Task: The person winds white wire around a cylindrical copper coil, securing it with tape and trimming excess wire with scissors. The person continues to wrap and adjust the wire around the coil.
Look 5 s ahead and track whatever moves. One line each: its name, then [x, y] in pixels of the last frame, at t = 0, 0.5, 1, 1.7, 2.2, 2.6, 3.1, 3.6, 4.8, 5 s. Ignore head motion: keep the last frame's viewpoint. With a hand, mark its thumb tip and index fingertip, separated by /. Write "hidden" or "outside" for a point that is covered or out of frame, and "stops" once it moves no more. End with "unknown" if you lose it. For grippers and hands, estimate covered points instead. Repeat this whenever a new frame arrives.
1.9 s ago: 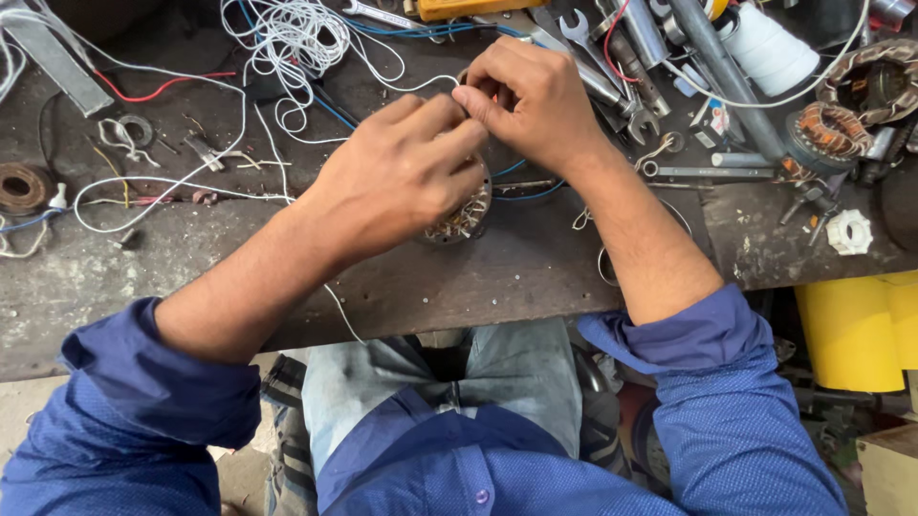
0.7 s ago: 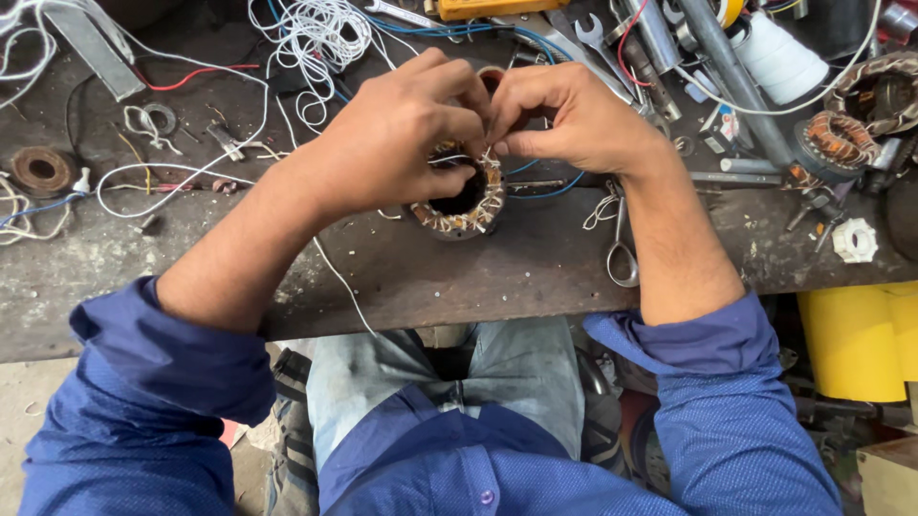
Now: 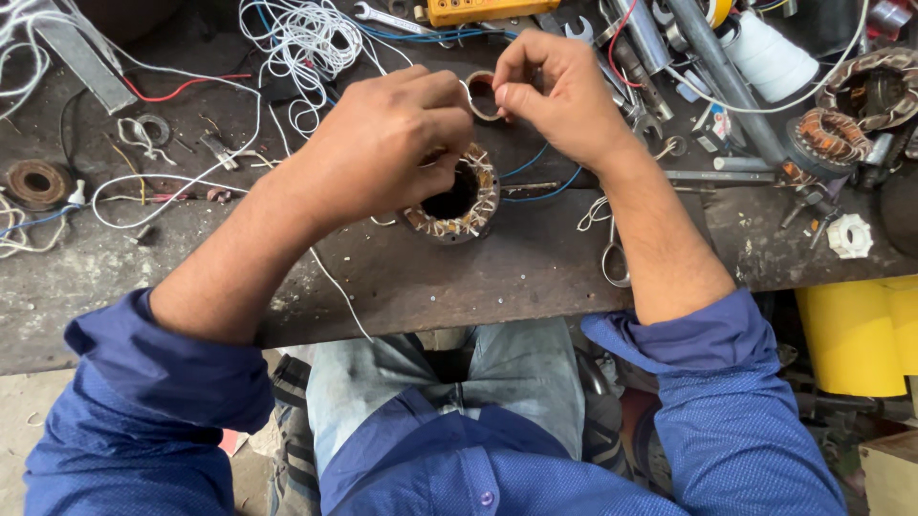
copper-wound cylindrical stator: [450, 195] [448, 192] [464, 226] [459, 222] [464, 229] [467, 217] [464, 220] stops
short white binding string: [466, 148] [470, 180] [452, 221] [463, 157] [457, 176] [466, 165] [464, 169] [462, 168] [455, 164] [451, 162]
left hand: [448, 162]/[447, 149] [460, 181]/[449, 135] [471, 184]/[424, 168] [423, 28]/[411, 29] [466, 81]/[440, 85] [473, 90]/[455, 84] [474, 105]/[456, 95] [471, 108]/[460, 94] [469, 109]/[454, 95] [467, 107]/[450, 95]
right hand: [501, 93]/[502, 87] [482, 96]/[489, 88] [535, 28]/[544, 31] [483, 98]/[500, 91] [468, 199]/[467, 177] [494, 182]/[486, 174] [469, 190]/[479, 176] [471, 187]/[482, 176] [467, 192]/[484, 170] [475, 182]/[483, 173]

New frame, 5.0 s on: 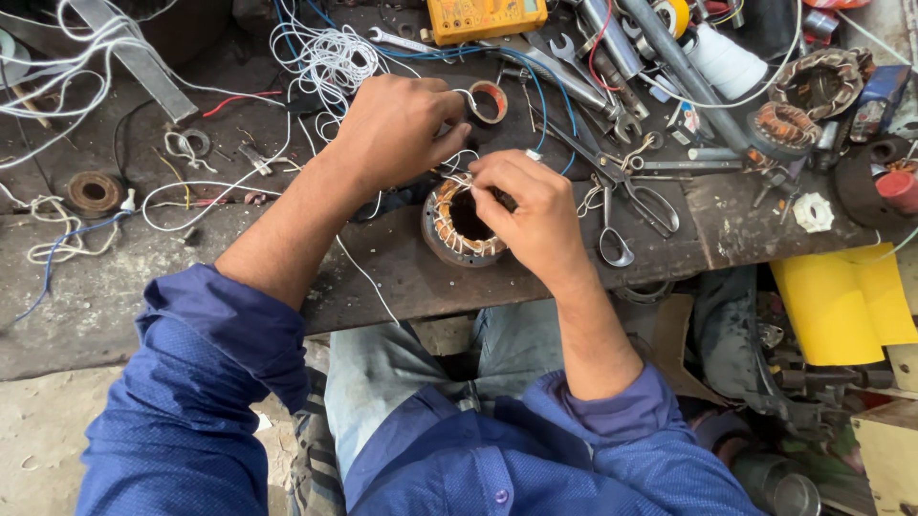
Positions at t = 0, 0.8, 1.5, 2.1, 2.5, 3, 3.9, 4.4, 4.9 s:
copper-wound cylindrical stator: [465, 222] [484, 240] [478, 240] [478, 240] [478, 240] [478, 240] [472, 243] [467, 242] [464, 244]
short white binding string: [453, 178] [475, 204] [485, 216] [482, 212] [482, 216] [500, 216] [505, 170] [506, 172] [495, 184]
left hand: [464, 130]/[449, 122] [450, 121]/[428, 118] [443, 128]/[427, 124] [447, 128]/[429, 125] [448, 141]/[430, 137] [448, 145]/[430, 140] [469, 210]/[464, 204] [461, 212]/[451, 213] [452, 206]/[444, 207]
right hand: [476, 192]/[483, 184] [511, 202]/[510, 200] [501, 208]/[498, 201] [488, 196]/[489, 188] [489, 219]/[491, 203] [535, 224]/[534, 225] [534, 73]/[537, 99] [505, 92]/[517, 110] [479, 128]/[497, 133]

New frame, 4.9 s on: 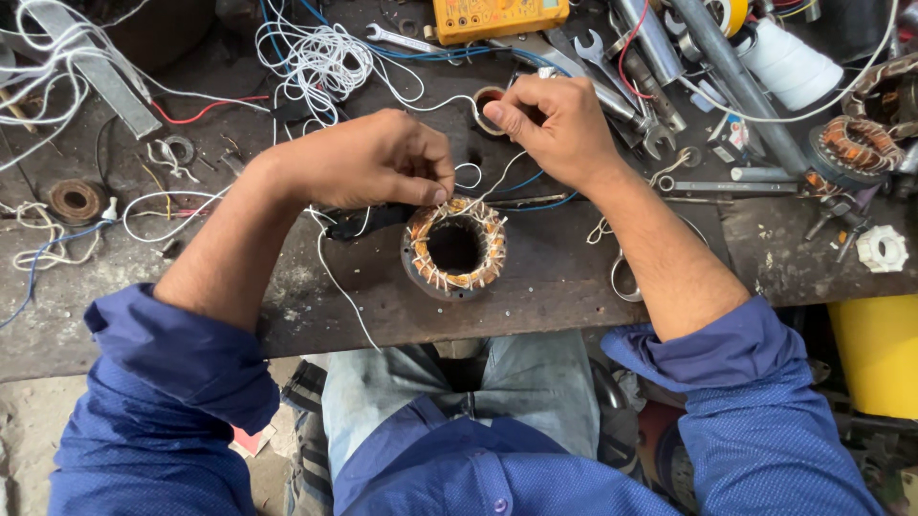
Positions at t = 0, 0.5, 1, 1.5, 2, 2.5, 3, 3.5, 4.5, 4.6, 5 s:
copper-wound cylindrical stator: [453, 248] [457, 247] [453, 247] [456, 255] [449, 269] [440, 260] stops
short white binding string: [499, 178] [493, 189] [462, 199] [460, 207] [461, 208] [496, 250] [495, 242] [497, 246] [537, 149] [539, 140] [437, 166]
left hand: [445, 203]/[438, 202] [433, 204]/[448, 198] [437, 200]/[434, 198] [450, 202]/[446, 203] [449, 241]/[435, 218] [450, 125]/[431, 119] [449, 134]/[433, 122] [453, 155]/[438, 141] [475, 212]/[484, 188] [482, 232]/[496, 207] [403, 126]/[390, 177]
right hand: [486, 110]/[508, 116] [478, 148]/[488, 145] [469, 194]/[481, 201] [466, 210]/[457, 186] [471, 199]/[481, 222] [491, 242]/[490, 232] [494, 238]/[499, 227] [491, 236]/[495, 229] [582, 24]/[589, 43] [594, 21]/[593, 14] [549, 40]/[564, 6]

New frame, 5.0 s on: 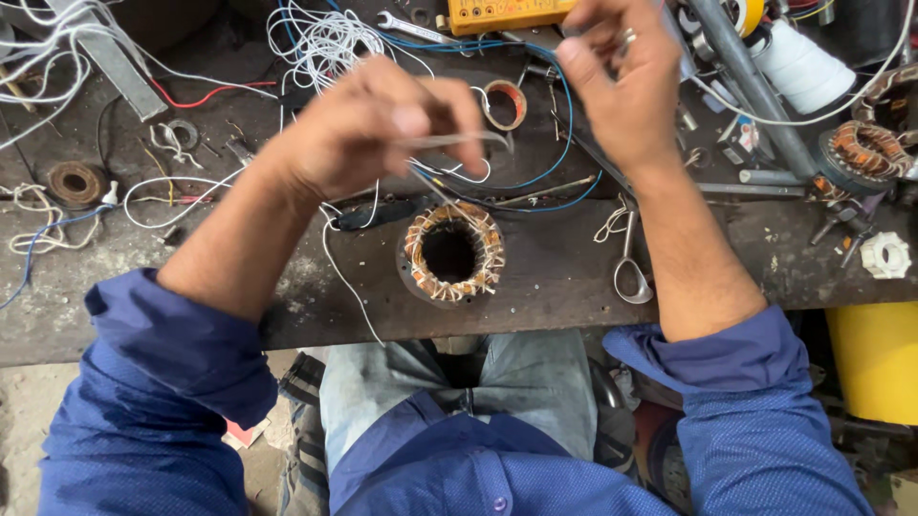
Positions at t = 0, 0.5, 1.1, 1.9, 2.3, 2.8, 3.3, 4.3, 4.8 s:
short white binding string: [452, 165] [407, 178] [418, 196] [419, 200] [421, 201] [422, 207] [479, 220] [479, 204] [500, 221]
left hand: [420, 125]/[404, 175] outside/[368, 9] [444, 77]/[420, 80] [453, 105]/[424, 98] [453, 110]/[427, 103] [455, 128]/[437, 113] [456, 222]/[465, 176] [474, 232]/[478, 216] [474, 234]/[473, 228]
right hand: [561, 43]/[577, 9] [498, 235]/[488, 228] [508, 231]/[503, 221] [491, 222]/[496, 213] [491, 238]/[498, 224] [486, 229]/[493, 220] [501, 233]/[502, 222] [500, 114]/[513, 115] [502, 114]/[516, 112]

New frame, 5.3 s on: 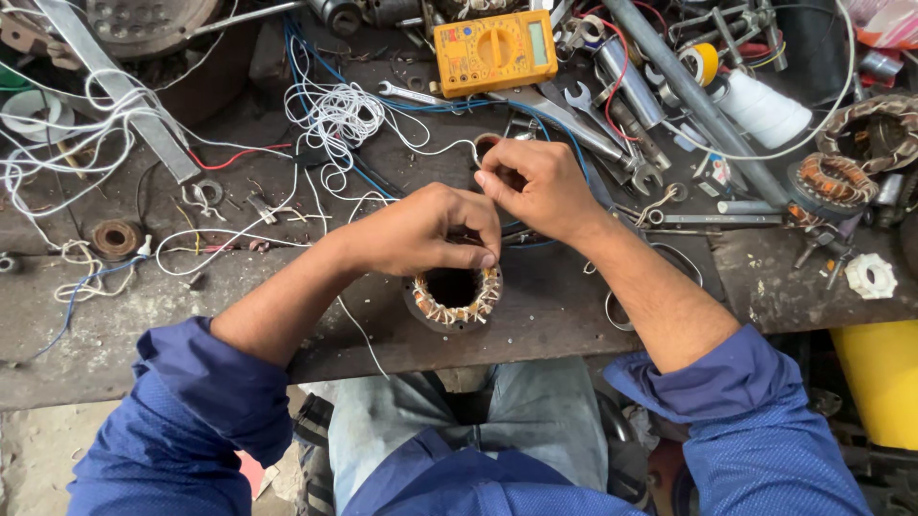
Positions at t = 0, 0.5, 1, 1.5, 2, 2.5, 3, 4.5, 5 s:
copper-wound cylindrical stator: [452, 287] [457, 289] [461, 289] [459, 289] [416, 307] [408, 326] [423, 298] [445, 445] [445, 445]
left hand: [489, 268]/[490, 260] [479, 264]/[486, 253] [491, 261]/[491, 249] [478, 267]/[486, 258] [456, 273]/[464, 245] [443, 292]/[451, 274] [455, 257]/[446, 238] outside unknown
right hand: [480, 180]/[492, 172] [480, 182]/[494, 174] [482, 186]/[491, 174] [479, 187]/[491, 179] [468, 209]/[461, 185] [448, 188]/[460, 177] [458, 166]/[468, 154] outside/[474, 490] outside

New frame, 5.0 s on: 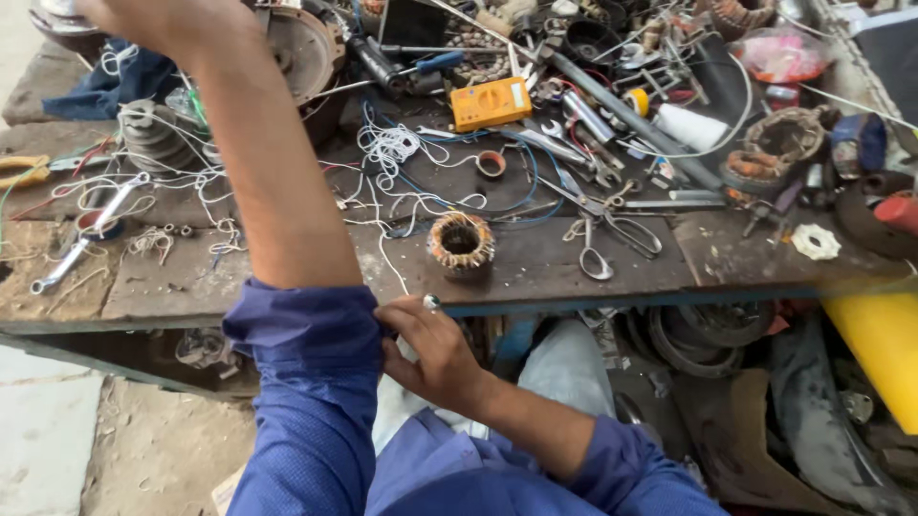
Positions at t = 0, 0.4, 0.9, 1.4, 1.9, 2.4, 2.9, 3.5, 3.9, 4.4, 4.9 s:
copper-wound cylindrical stator: [460, 247] [460, 247] [443, 219] [448, 236] [451, 232] [454, 233] [458, 230] [471, 227] [476, 230] stops
right hand: [382, 339]/[381, 305] [381, 380]/[382, 369] [497, 297]/[492, 304] [488, 234]/[483, 227] [488, 236]/[490, 231] [490, 235]/[491, 231] [501, 241]/[501, 240] [510, 244]/[511, 245] [517, 226]/[516, 225] stops

